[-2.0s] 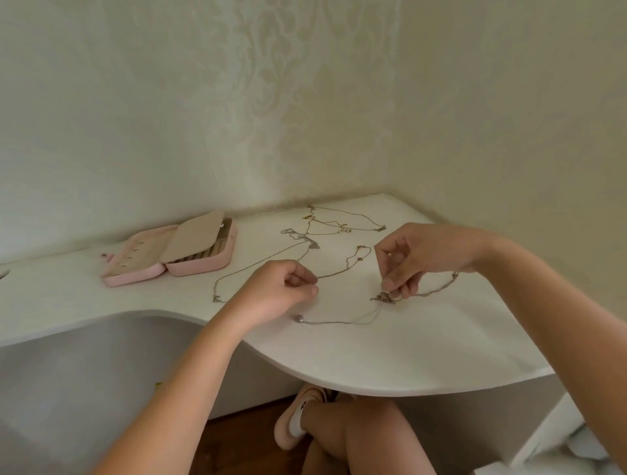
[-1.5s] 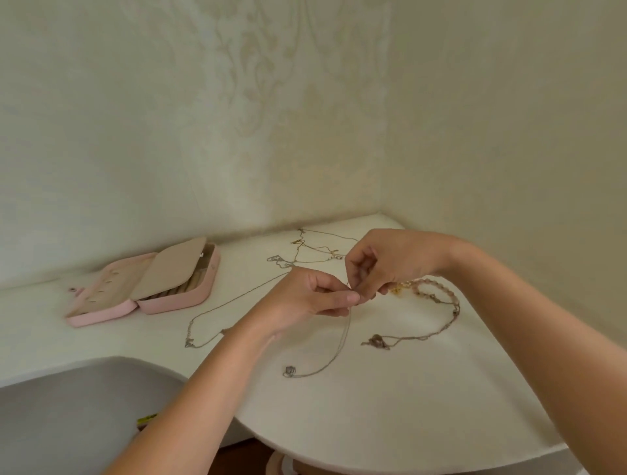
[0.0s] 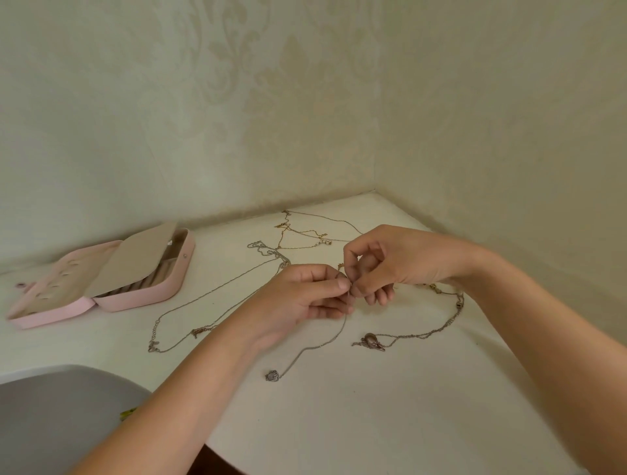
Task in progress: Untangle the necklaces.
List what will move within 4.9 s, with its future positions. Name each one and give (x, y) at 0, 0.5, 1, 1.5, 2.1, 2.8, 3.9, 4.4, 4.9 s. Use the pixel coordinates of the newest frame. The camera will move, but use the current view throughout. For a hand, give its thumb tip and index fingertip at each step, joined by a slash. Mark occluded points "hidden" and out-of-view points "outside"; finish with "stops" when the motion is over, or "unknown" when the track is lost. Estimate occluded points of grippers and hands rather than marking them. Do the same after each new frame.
thin silver necklace with round pendant: (319, 343) (320, 341) (316, 344) (316, 337) (326, 315) (338, 308) (331, 302) stops
left hand: (351, 285)/(351, 293) (350, 283)/(355, 295) (352, 291)/(354, 294) (326, 269)/(327, 274) (306, 255)/(304, 260) (307, 246)/(310, 252) (313, 243)/(327, 249) (329, 240)/(326, 246) (326, 247)/(329, 247)
right hand: (354, 294)/(358, 288) (352, 300)/(360, 291) (358, 301)/(364, 294) (368, 301)/(374, 295) (363, 234)/(375, 231) (349, 243)/(354, 243) (330, 252)/(325, 238) (322, 248)/(309, 232) (325, 243)/(320, 244)

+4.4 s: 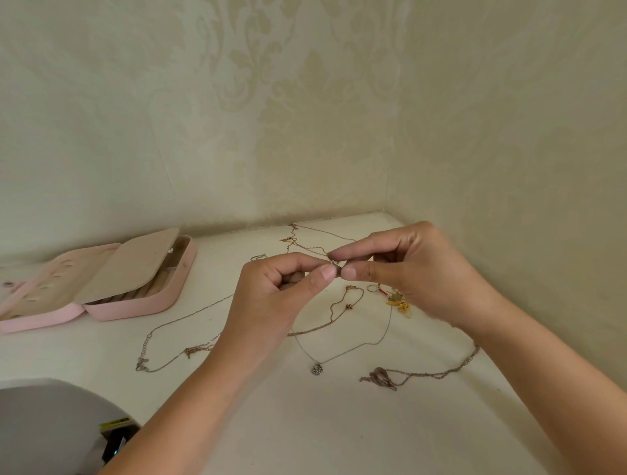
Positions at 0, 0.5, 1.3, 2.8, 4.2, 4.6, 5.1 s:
left hand: (345, 265)/(340, 271) (342, 272)/(343, 271) (336, 271)/(339, 267) (338, 293)/(354, 296) (329, 274)/(342, 271) (313, 265)/(325, 266) (311, 260)/(321, 266)
right hand: (338, 273)/(323, 254) (340, 267)/(335, 268) (335, 261)/(332, 258) (355, 272)/(332, 235) (352, 270)/(347, 261) (342, 279)/(338, 270) (330, 284)/(338, 268)

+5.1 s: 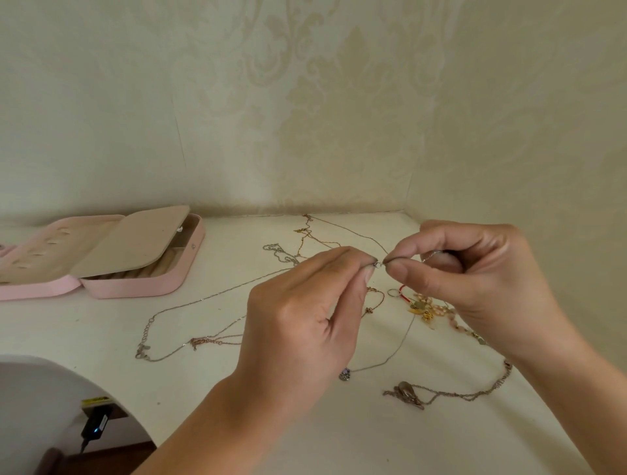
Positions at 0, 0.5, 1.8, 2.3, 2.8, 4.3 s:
left hand: (353, 258)/(363, 266) (354, 257)/(364, 261) (366, 262)/(371, 261) (367, 262)/(374, 252) (375, 263)/(376, 264) (381, 272)/(392, 277)
right hand: (379, 289)/(389, 272) (386, 269)/(391, 270) (385, 270)/(383, 267) (393, 265)/(383, 253) (405, 264)/(391, 256) (405, 268)/(393, 259)

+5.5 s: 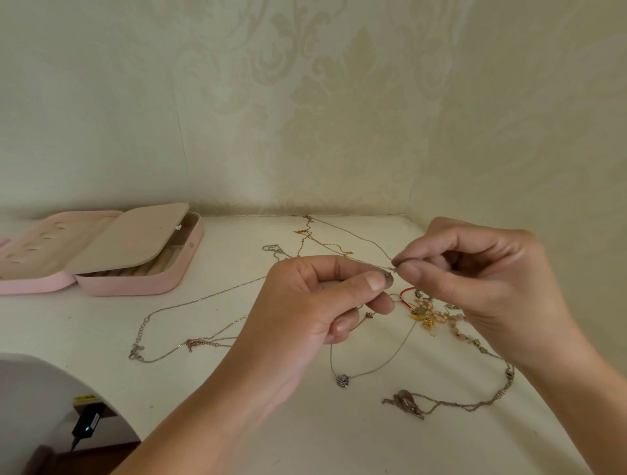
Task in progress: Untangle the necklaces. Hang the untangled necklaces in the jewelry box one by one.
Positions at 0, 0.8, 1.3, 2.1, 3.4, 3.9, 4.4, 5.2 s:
thin silver necklace with round pendant: (370, 345) (369, 348) (372, 349) (374, 348) (366, 378) (123, 351) (89, 260) (163, 224)
pink jewelry box: (90, 252) (90, 252) (90, 252) (90, 252) (90, 252) (90, 252) (90, 252) (109, 240)
left hand: (386, 283)/(399, 289) (384, 280)/(390, 289) (380, 291)/(387, 295) (381, 280)/(392, 284) (290, 344)/(288, 361) (216, 160)/(171, 207) (53, 173)/(36, 245) outside/(10, 248)
right hand: (408, 280)/(400, 269) (392, 287)/(393, 274) (392, 286)/(378, 284) (394, 290)/(386, 278) (408, 317)/(430, 325) (168, 300)/(158, 301) outside/(8, 159) (145, 91)/(117, 128)

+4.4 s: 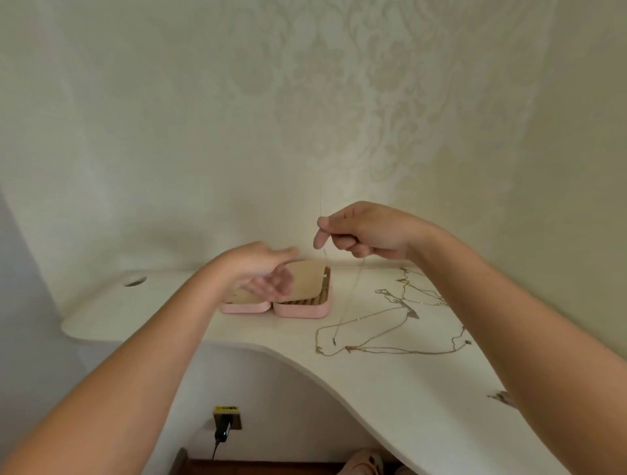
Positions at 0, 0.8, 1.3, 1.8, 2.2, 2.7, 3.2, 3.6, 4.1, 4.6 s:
thin silver necklace with round pendant: (343, 289) (353, 274) (456, 225) (536, 407) (494, 398) (498, 400) (491, 392) (449, 301) (415, 263) (424, 283)
pink jewelry box: (281, 293) (278, 284) (366, 265) (477, 385) (456, 374) (455, 382) (453, 366) (454, 370) (458, 370) (459, 369)
left hand: (301, 249)/(291, 283) (231, 284)/(232, 287) (303, 192)/(314, 205) (415, 274)/(419, 302) (419, 269)/(407, 291) (418, 325)/(418, 307) (420, 308)/(425, 306) (396, 335)/(408, 319) stops
right hand: (318, 221)/(318, 248) (347, 211)/(336, 229) (446, 122)/(422, 146) (485, 293)/(484, 319) (439, 305)/(455, 327) (430, 309)/(431, 331) (425, 292)/(427, 310) (426, 227)/(424, 248) (402, 193)/(399, 212) (407, 221)/(396, 223)

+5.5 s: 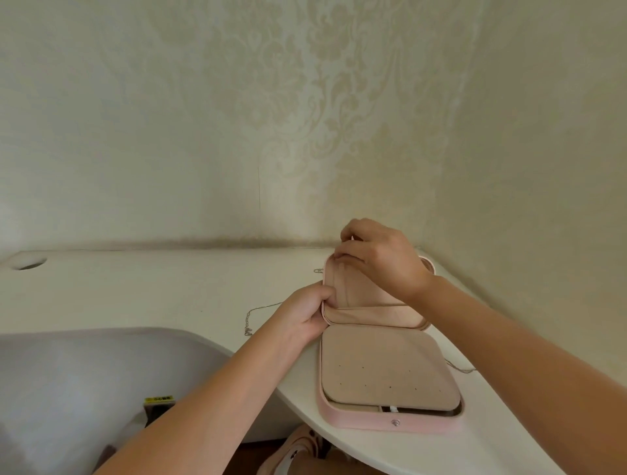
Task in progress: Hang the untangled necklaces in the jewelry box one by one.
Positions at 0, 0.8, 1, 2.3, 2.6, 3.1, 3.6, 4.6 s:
thin silver necklace with round pendant: (342, 286) (335, 285) (333, 288) (268, 276) (272, 285) (280, 291) (287, 294) (287, 283)
pink jewelry box: (385, 342) (376, 341) (374, 342) (312, 325) (312, 332) (330, 337) (334, 344) (332, 345)
left hand: (333, 309)/(344, 289) (328, 308)/(338, 289) (322, 312)/(337, 291) (260, 301)/(275, 283) (260, 312)/(269, 296) (272, 320)/(287, 293) (279, 319)/(296, 286) (307, 293)/(307, 284)
right hand: (343, 252)/(342, 254) (335, 252)/(332, 256) (337, 257)/(326, 258) (280, 294)/(277, 297) (277, 301)/(272, 308) (293, 307)/(299, 311) (304, 314)/(302, 322) (321, 215)/(314, 209)

